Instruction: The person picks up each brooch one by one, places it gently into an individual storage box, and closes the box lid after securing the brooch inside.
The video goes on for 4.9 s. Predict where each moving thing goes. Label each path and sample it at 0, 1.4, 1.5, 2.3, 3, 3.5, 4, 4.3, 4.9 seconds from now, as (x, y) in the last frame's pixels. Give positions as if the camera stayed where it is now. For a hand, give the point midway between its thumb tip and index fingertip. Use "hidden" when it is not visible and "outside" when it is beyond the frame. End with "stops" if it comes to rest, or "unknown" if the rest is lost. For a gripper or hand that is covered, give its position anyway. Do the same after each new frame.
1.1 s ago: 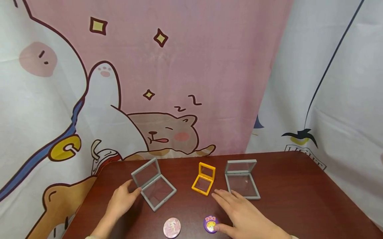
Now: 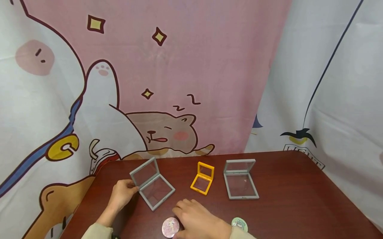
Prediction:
pink round brooch: (171, 227) (170, 218) (169, 214) (170, 196) (160, 205) (157, 211) stops
gray hinged storage box: (153, 184) (151, 190) (151, 190) (154, 200) (155, 205) stops
left hand: (142, 188) (141, 191) (141, 192) (144, 197) (147, 200) (147, 201) (147, 201) (147, 200) (148, 197)
right hand: (177, 227) (175, 224) (174, 221) (174, 200) (164, 208) (162, 214) (162, 213) (170, 192) (171, 180)

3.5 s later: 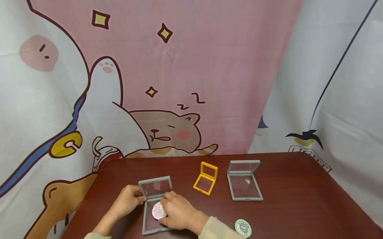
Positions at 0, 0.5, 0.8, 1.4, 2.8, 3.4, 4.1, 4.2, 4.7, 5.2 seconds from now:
gray hinged storage box: (157, 205) (157, 205) (158, 205) (158, 204) (157, 210) (157, 212) stops
left hand: (149, 200) (149, 200) (149, 200) (150, 196) (144, 196) (144, 209) (146, 222) (146, 225) (147, 229) (146, 231)
right hand: (164, 214) (164, 213) (173, 191) (174, 180) (173, 193) (171, 207) (174, 221) (174, 224) (176, 228) (175, 230)

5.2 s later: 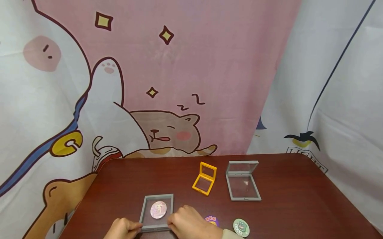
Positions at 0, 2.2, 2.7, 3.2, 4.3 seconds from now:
purple round brooch: (212, 223) (212, 223) (213, 224) (213, 225) (216, 213)
right hand: (174, 229) (214, 228) (216, 229) (218, 232) (219, 216)

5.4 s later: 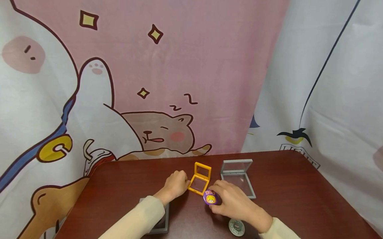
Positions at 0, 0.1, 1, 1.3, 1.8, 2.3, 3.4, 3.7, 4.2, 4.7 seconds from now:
purple round brooch: (211, 198) (211, 196) (213, 192) (212, 191) (210, 190) (207, 195) (203, 206) stops
small yellow hinged storage box: (199, 179) (200, 179) (200, 180) (200, 184) (200, 188) (201, 195) (201, 201) stops
left hand: (191, 185) (191, 186) (193, 190) (193, 194) (194, 201) (194, 209) (194, 218) stops
right hand: (214, 200) (214, 199) (216, 194) (215, 193) (214, 193) (210, 196) (206, 211) (206, 210) (212, 192) (213, 184)

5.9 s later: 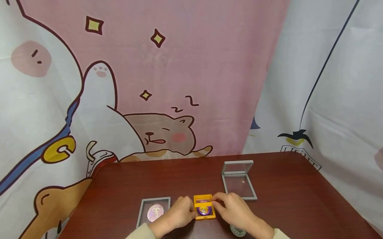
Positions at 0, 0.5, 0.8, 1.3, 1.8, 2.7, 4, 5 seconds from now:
green round brooch: (238, 229) (238, 229) (238, 229) (238, 229) (238, 229) (238, 229) (238, 228) (249, 213)
left hand: (199, 219) (195, 219) (191, 218) (198, 219) (198, 219) (197, 219) (199, 215) (218, 187)
right hand: (215, 203) (215, 211) (216, 212) (218, 216) (218, 216) (233, 221) (240, 233) (250, 216)

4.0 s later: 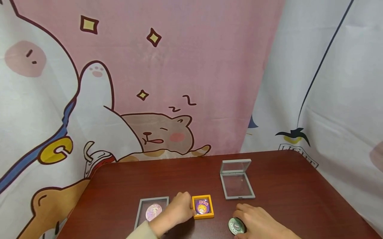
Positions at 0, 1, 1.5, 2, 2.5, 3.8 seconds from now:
green round brooch: (236, 226) (246, 211) (253, 204) (255, 199) (256, 194) (252, 193)
gray hinged storage box: (236, 179) (236, 179) (236, 179) (237, 179) (239, 182) (244, 193)
left hand: (197, 215) (216, 186) (224, 187) (230, 190) (232, 194) (235, 204)
right hand: (238, 232) (247, 215) (254, 207) (256, 202) (258, 197) (254, 194)

